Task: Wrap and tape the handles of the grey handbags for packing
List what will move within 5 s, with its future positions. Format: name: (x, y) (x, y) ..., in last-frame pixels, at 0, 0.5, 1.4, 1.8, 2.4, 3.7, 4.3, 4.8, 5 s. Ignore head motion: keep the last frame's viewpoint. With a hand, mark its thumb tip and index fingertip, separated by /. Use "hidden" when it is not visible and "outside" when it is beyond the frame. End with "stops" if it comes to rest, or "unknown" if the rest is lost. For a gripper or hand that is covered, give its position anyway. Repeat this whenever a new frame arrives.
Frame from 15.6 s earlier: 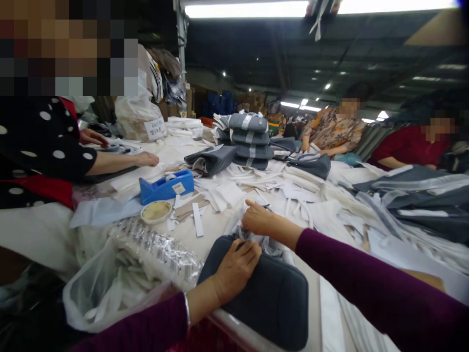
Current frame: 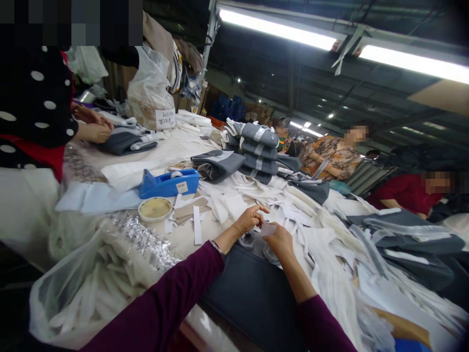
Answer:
grey handbag: (253, 291) (247, 299) (252, 299) (250, 298) (253, 299) (255, 303) (252, 301) stops
translucent white wrapping strip: (267, 228) (260, 233) (259, 265) (270, 259) (252, 268) (251, 278) (248, 281) (248, 278) (248, 277)
left hand: (257, 226)/(268, 215) (262, 232)/(265, 233) (258, 236)/(268, 239) (256, 238)/(267, 238) (256, 238)/(263, 244) (240, 300)/(258, 296) (239, 304)/(257, 297) stops
right hand: (266, 235)/(268, 228) (268, 234)/(260, 229) (265, 276)/(251, 270) (277, 272)/(265, 264) (252, 282)/(243, 278) outside (223, 347)/outside outside/(234, 336) outside/(219, 345)

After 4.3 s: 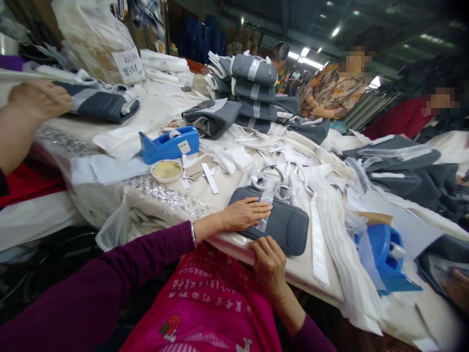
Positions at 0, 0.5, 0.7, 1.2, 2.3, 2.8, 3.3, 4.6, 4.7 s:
left hand: (259, 223)/(272, 216) (260, 224)/(271, 216) (259, 224)/(271, 216) (258, 227)/(271, 219) (254, 231)/(265, 220) (255, 231)/(268, 227) (251, 227)/(266, 224) (254, 232)/(262, 228) (255, 232)/(262, 228)
right hand: (254, 245)/(251, 252) (259, 257)/(261, 239) (257, 252)/(250, 245) (258, 237)/(253, 245) (262, 219)/(266, 218) (324, 225)/(320, 220) (422, 265)/(413, 264) (270, 229)/(274, 236) (264, 223)/(265, 228)

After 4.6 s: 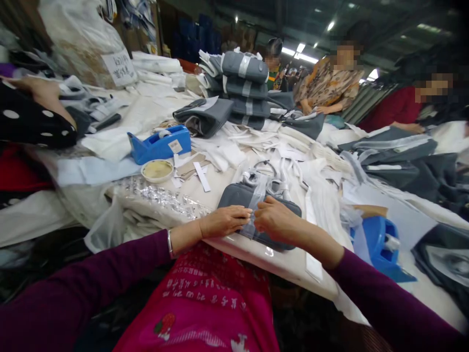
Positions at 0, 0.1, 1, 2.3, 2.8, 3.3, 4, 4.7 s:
translucent white wrapping strip: (254, 203) (255, 199) (257, 194) (259, 204) (258, 205) (257, 205) (254, 199) (257, 192)
piece of clear tape: hidden hidden hidden hidden hidden (365, 253) (247, 209) (246, 207)
left hand: (244, 228)/(252, 225) (245, 229)/(253, 225) (246, 227)/(254, 224) (244, 224)/(257, 222) (246, 231)/(255, 223) (246, 226)/(253, 221) (243, 223)/(245, 216) (245, 225)/(248, 214)
right hand: (260, 225)/(264, 231) (254, 220)/(256, 225) (249, 222)/(253, 220) (412, 258)/(405, 256) unknown

